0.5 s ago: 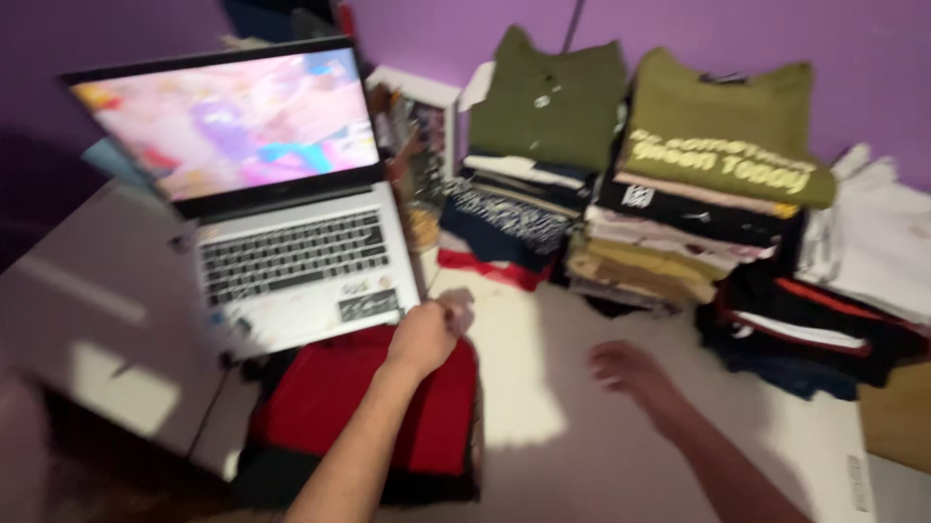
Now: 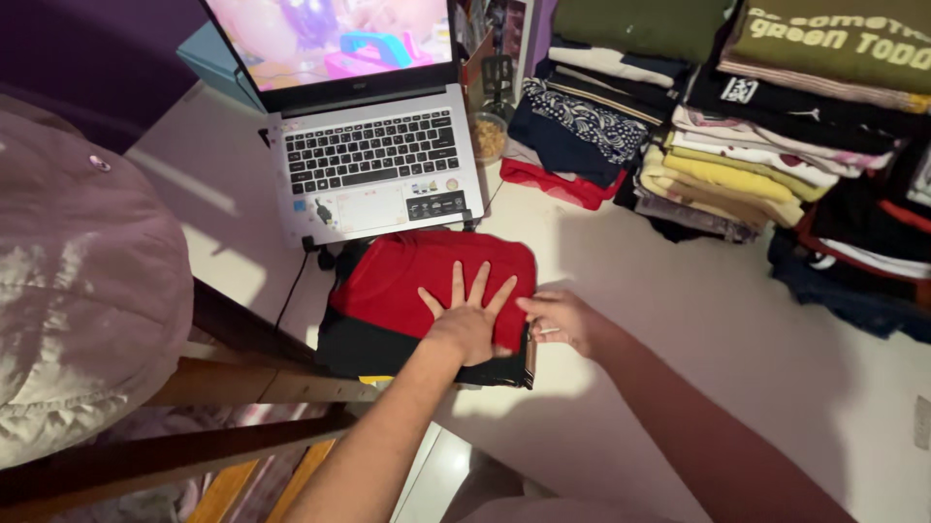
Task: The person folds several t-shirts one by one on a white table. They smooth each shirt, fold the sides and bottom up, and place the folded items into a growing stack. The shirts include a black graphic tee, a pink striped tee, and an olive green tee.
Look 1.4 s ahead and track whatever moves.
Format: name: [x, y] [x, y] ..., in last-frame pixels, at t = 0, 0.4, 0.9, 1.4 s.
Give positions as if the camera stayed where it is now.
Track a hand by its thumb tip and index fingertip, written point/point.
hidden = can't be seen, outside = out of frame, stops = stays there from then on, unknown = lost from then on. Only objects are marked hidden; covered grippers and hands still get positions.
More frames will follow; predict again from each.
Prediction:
folded red garment: [431, 291] [459, 290] [717, 406] [727, 432]
left hand: [506, 359]/[510, 280] [515, 306]/[522, 290] [607, 332]/[605, 281] [653, 350]/[662, 340]
right hand: [524, 304]/[525, 311] [569, 294]/[524, 310] [730, 390]/[678, 371] [767, 380]/[781, 333]

